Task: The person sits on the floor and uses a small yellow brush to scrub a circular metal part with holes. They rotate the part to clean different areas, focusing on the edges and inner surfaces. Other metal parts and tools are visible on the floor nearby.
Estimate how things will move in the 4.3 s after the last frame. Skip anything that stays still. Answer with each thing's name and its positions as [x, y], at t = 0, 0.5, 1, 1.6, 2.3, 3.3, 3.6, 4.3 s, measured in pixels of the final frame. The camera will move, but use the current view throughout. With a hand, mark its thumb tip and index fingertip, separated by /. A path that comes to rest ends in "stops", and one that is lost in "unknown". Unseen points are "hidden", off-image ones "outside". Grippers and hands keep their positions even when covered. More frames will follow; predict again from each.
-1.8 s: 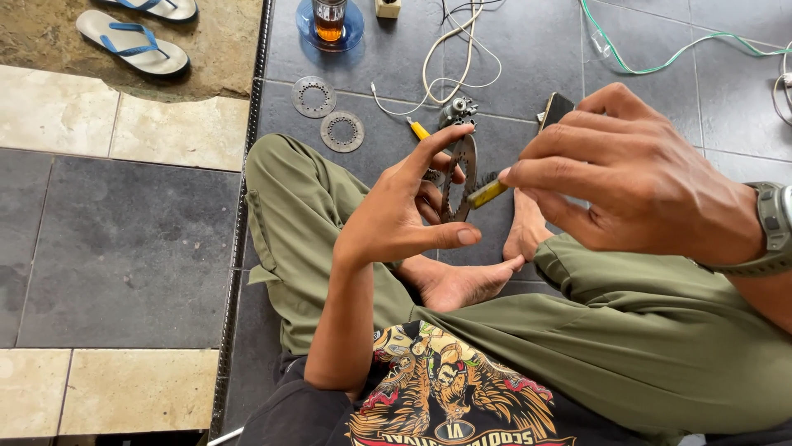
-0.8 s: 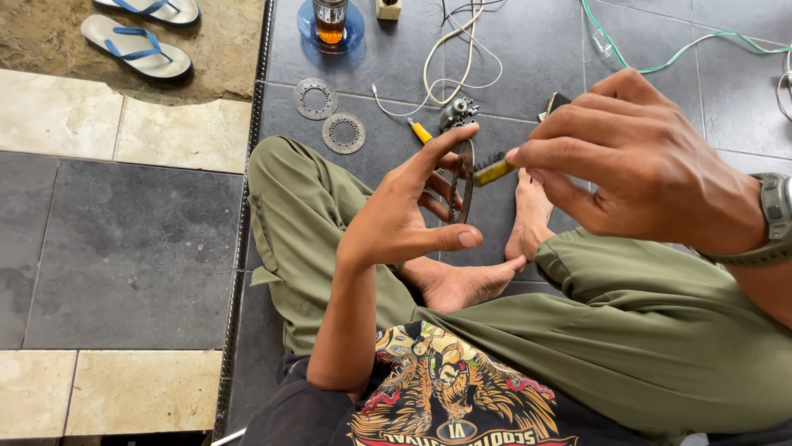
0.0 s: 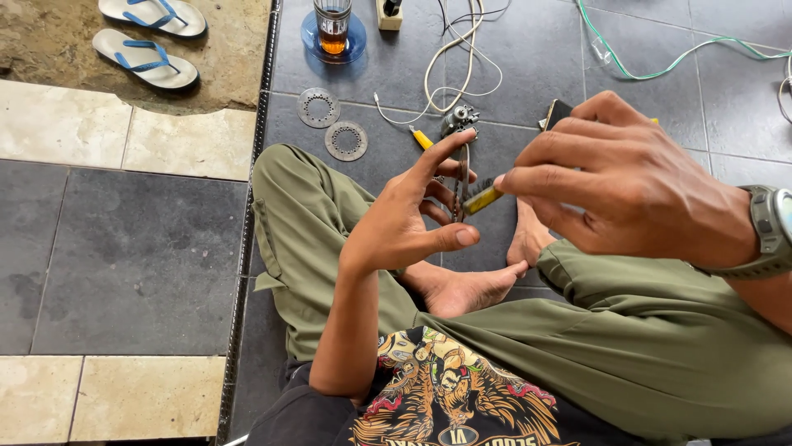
left hand: [479, 235]/[471, 135] [481, 246]/[475, 136] [479, 255]/[471, 137] [479, 258]/[473, 142] [480, 255]/[473, 139] [479, 245]/[470, 133] stops

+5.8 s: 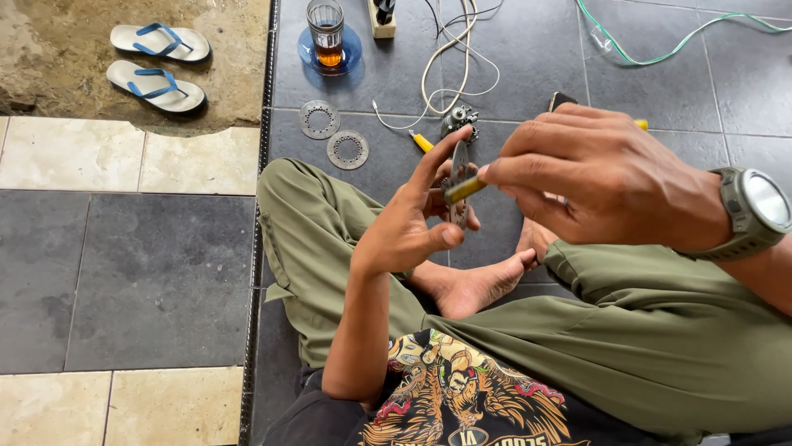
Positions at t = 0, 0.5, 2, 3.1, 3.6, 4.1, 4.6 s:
toothed metal ring disc: [459, 186] [473, 197] [469, 199] [473, 201] [475, 194] stops
small yellow brush: [467, 188] [468, 169] [456, 194] [461, 205] [467, 175] [462, 186] [471, 163]
left hand: [457, 234]/[465, 132] [442, 236]/[485, 134] [436, 238]/[483, 138] [441, 240]/[470, 131] [426, 182]/[471, 127] [433, 209]/[471, 129] [432, 215]/[476, 133]
right hand: [505, 184]/[490, 178] [507, 162]/[488, 158] [491, 189]/[475, 182] [491, 201]/[476, 187] [497, 170]/[485, 164] [495, 180]/[479, 174] [503, 159]/[491, 149]

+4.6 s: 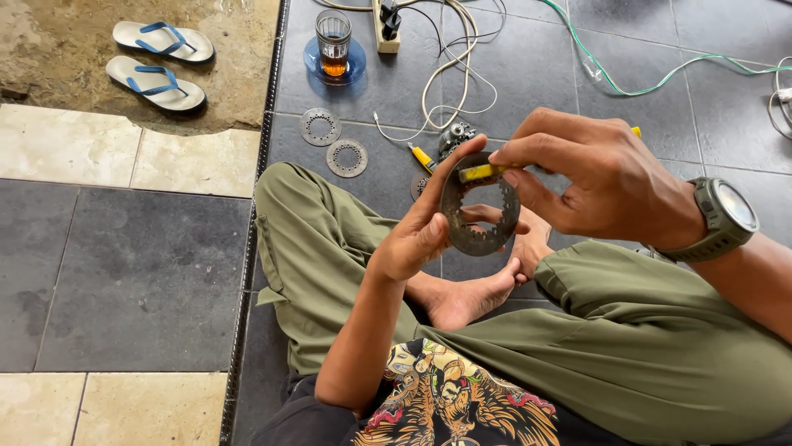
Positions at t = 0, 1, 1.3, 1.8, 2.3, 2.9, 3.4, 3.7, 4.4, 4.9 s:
toothed metal ring disc: [480, 203] [482, 207] [485, 207] [497, 212] [490, 205] [486, 201] stops
small yellow brush: [478, 172] [476, 178] [479, 175] [470, 206] [478, 192] [474, 205] [468, 215] [468, 219] [467, 221] [473, 203]
left hand: [440, 219]/[482, 144] [444, 235]/[479, 147] [457, 244]/[476, 139] [476, 258]/[489, 146] [473, 256]/[481, 143] [476, 257]/[472, 141] [474, 257]/[466, 131] [480, 262]/[471, 135] stops
right hand: [508, 170]/[497, 160] [507, 175]/[496, 165] [512, 170]/[497, 160] [499, 204]/[489, 191] [506, 184]/[497, 177] [505, 186]/[484, 189] [509, 190]/[477, 194] [506, 193]/[478, 198] [504, 198]/[477, 201] [504, 180]/[489, 187]

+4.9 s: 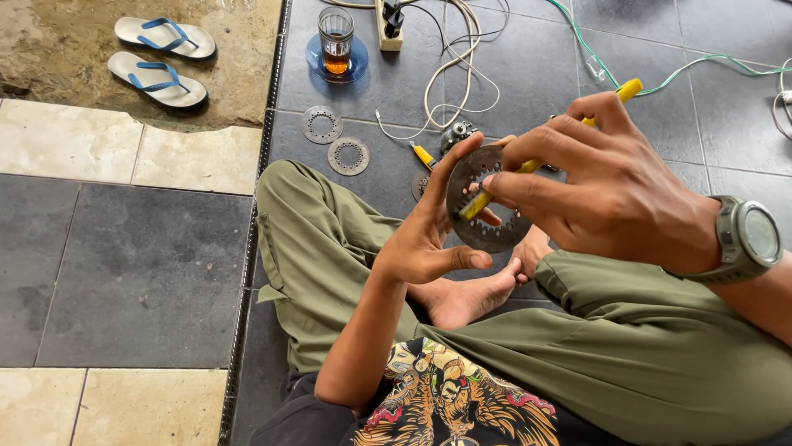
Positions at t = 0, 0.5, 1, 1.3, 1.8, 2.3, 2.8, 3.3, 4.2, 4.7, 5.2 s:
small yellow brush: [478, 203] [472, 220] [483, 195] [483, 198] [475, 214] [479, 202] [475, 213] [479, 203] [474, 216] [476, 203] [477, 198]
right hand: [508, 180]/[494, 188] [510, 197]/[486, 199] [507, 182]/[498, 181] [509, 180]/[497, 184] [508, 192]/[489, 198] [507, 186]/[496, 186] [511, 190]/[490, 197] [506, 186]/[494, 188] [512, 190]/[487, 197] [503, 186]/[495, 187] [505, 181]/[490, 184]

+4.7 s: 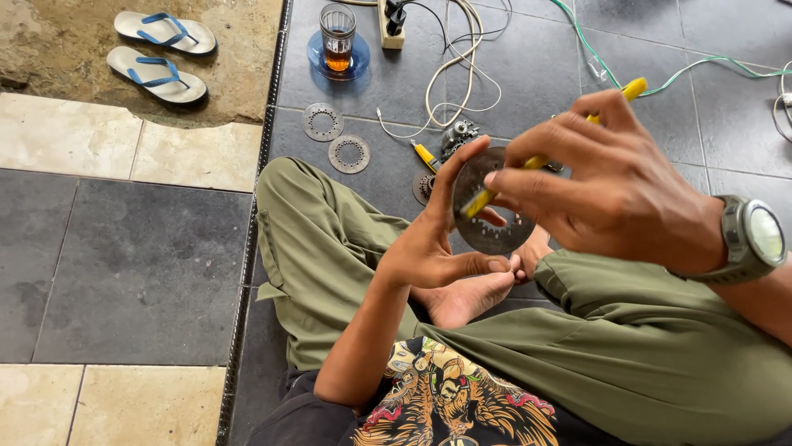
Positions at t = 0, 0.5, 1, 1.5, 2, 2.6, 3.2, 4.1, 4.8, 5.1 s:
small yellow brush: [479, 202] [480, 197] [481, 198] [471, 217] [463, 223] [477, 195] [482, 187] [467, 215] [472, 206] [481, 182]
left hand: [502, 269]/[481, 142] [500, 267]/[474, 132] [508, 271]/[480, 136] [507, 265]/[478, 139] [506, 258]/[480, 139] [508, 261]/[475, 137] [510, 266]/[474, 139] [513, 258]/[469, 136] [511, 260]/[471, 138] [498, 264]/[459, 132]
right hand: [506, 186]/[498, 186] [508, 180]/[493, 183] [511, 182]/[497, 185] [508, 199]/[487, 201] [499, 199]/[477, 202] [503, 178]/[493, 180] [508, 175]/[497, 174] [502, 195]/[483, 197] [509, 187]/[488, 192] [514, 164]/[498, 168]

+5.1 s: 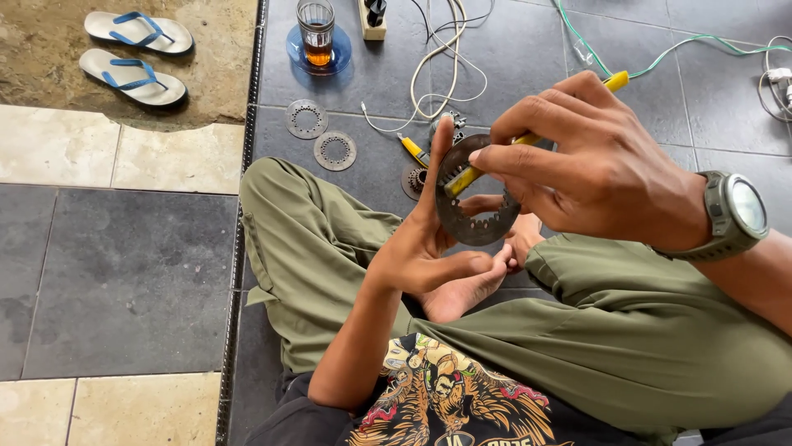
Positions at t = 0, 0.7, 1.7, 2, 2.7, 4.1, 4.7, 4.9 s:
small yellow brush: [465, 180] [467, 181] [461, 199] [461, 201] [463, 199] [461, 199] [457, 203] [467, 178]
left hand: [486, 262]/[442, 128] [432, 221]/[444, 126] [450, 242]/[457, 134] [450, 245]/[455, 131] [451, 248]/[454, 130] [465, 255]/[461, 126] [472, 255]/[463, 127] [474, 255]/[458, 132]
right hand: [498, 159]/[482, 164] [500, 161]/[480, 166] [489, 185]/[477, 181] [493, 185]/[478, 184] [492, 188]/[477, 182] [485, 193]/[474, 184] [488, 187]/[473, 186] [496, 167]/[479, 169]

